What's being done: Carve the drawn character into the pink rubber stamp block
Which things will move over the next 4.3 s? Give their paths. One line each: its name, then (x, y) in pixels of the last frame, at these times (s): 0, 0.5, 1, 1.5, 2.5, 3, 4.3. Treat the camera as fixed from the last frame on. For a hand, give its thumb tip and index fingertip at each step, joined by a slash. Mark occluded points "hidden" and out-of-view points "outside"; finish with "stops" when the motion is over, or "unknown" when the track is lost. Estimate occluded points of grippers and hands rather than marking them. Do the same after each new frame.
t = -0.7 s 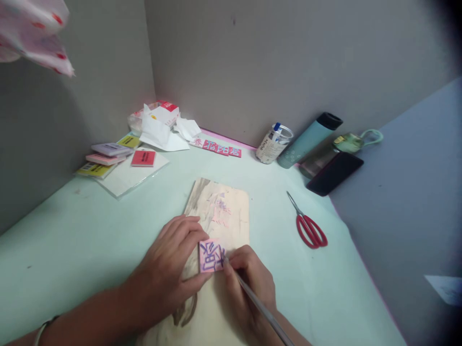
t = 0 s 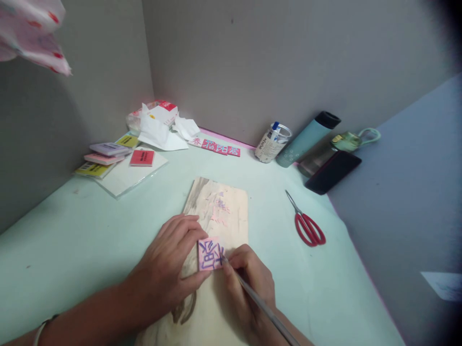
silver craft knife: (258, 302) (265, 304) (268, 301) (257, 300) (254, 304) (262, 301) (281, 280)
left hand: (203, 259)/(209, 243) (203, 260)/(209, 244) (202, 258)/(208, 242) (203, 258)/(209, 242) (204, 259)/(209, 243) (206, 267)/(199, 261) (203, 261)/(200, 266)
right hand: (231, 263)/(230, 276) (232, 265)/(234, 279) (236, 266)/(234, 280) (229, 263)/(227, 273) (230, 264)/(227, 276) (230, 263)/(229, 274) (261, 242)/(251, 233)

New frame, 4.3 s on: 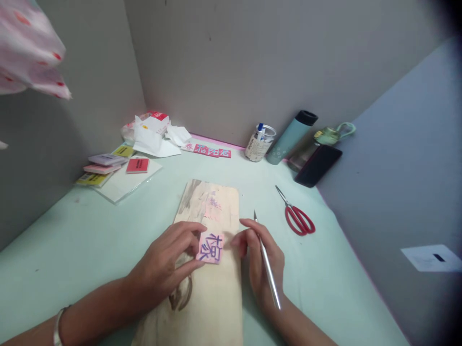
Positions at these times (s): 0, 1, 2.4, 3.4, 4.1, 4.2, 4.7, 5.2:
pink rubber stamp block with purple character: (209, 248) (213, 244) (203, 249) (207, 250) (205, 249) (207, 248) (221, 240) (226, 247)
silver craft knife: (266, 262) (245, 286) (227, 280) (225, 282) (236, 269) (239, 268) (256, 260) (263, 268)
left hand: (197, 253)/(194, 258) (186, 245)/(194, 243) (193, 239)/(190, 243) (195, 240)/(200, 246) (189, 235)/(190, 243) (185, 231)/(185, 240) (176, 312)/(198, 233) (205, 213)/(214, 197)
right hand: (248, 231)/(239, 224) (245, 257)/(225, 259) (204, 258)/(222, 253) (208, 255)/(224, 258) (211, 250)/(226, 250) (214, 250)/(228, 247) (231, 241)/(240, 241) (237, 244)/(245, 244)

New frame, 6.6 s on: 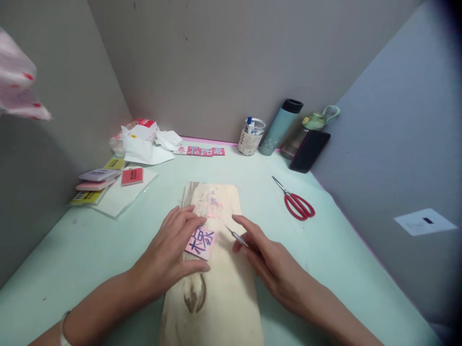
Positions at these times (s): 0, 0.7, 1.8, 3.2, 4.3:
pink rubber stamp block with purple character: (201, 243) (170, 214) (194, 238) stops
silver craft knife: (240, 239) (231, 236) (234, 232) (219, 249) (217, 246)
left hand: (207, 260)/(208, 225) (177, 218)/(165, 201) (195, 247)/(197, 222) (196, 245)/(198, 226) (197, 244)/(197, 226)
right hand: (245, 248)/(230, 225) (219, 228)/(222, 232) (246, 242)/(231, 233) (238, 260)/(221, 252) (235, 257)/(220, 250)

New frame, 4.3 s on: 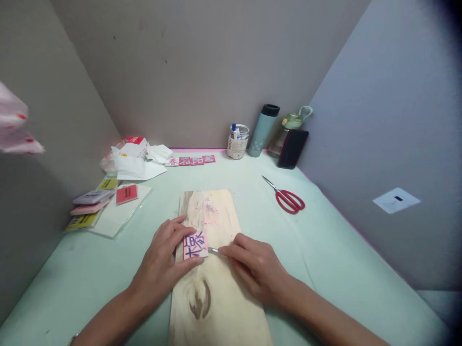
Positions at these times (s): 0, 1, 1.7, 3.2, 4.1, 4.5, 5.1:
pink rubber stamp block with purple character: (195, 246) (195, 247) (195, 247) (199, 249) (201, 249) (202, 252) (204, 255)
silver craft knife: (217, 251) (218, 248) (216, 247) (212, 249) (212, 238) (213, 234) (213, 233)
left hand: (197, 252)/(196, 235) (197, 253)/(197, 235) (197, 253)/(197, 234) (198, 256)/(201, 236) (202, 256)/(200, 239) (203, 259)/(200, 241) (205, 263)/(203, 245)
right hand: (235, 259)/(219, 254) (236, 253)/(222, 250) (233, 254)/(222, 252) (233, 261)/(209, 251) (226, 255)/(212, 241) (224, 249)/(217, 244) (227, 253)/(218, 245)

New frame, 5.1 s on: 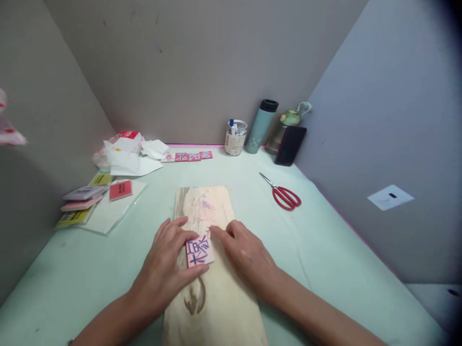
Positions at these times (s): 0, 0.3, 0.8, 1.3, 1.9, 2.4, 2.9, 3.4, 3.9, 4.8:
silver craft knife: (209, 229) (210, 229) (213, 222) (213, 220) (227, 223) (221, 249) (219, 253) (218, 252) stops
left hand: (201, 258)/(199, 241) (201, 260)/(199, 242) (203, 264)/(201, 245) (205, 268)/(202, 247) (199, 257)/(196, 236) (193, 254)/(197, 234) stops
right hand: (223, 248)/(214, 240) (224, 247)/(213, 239) (230, 242)/(215, 229) (230, 240)/(215, 228) (235, 228)/(224, 223) (234, 252)/(220, 247) (232, 256)/(219, 253) (231, 254)/(219, 251) stops

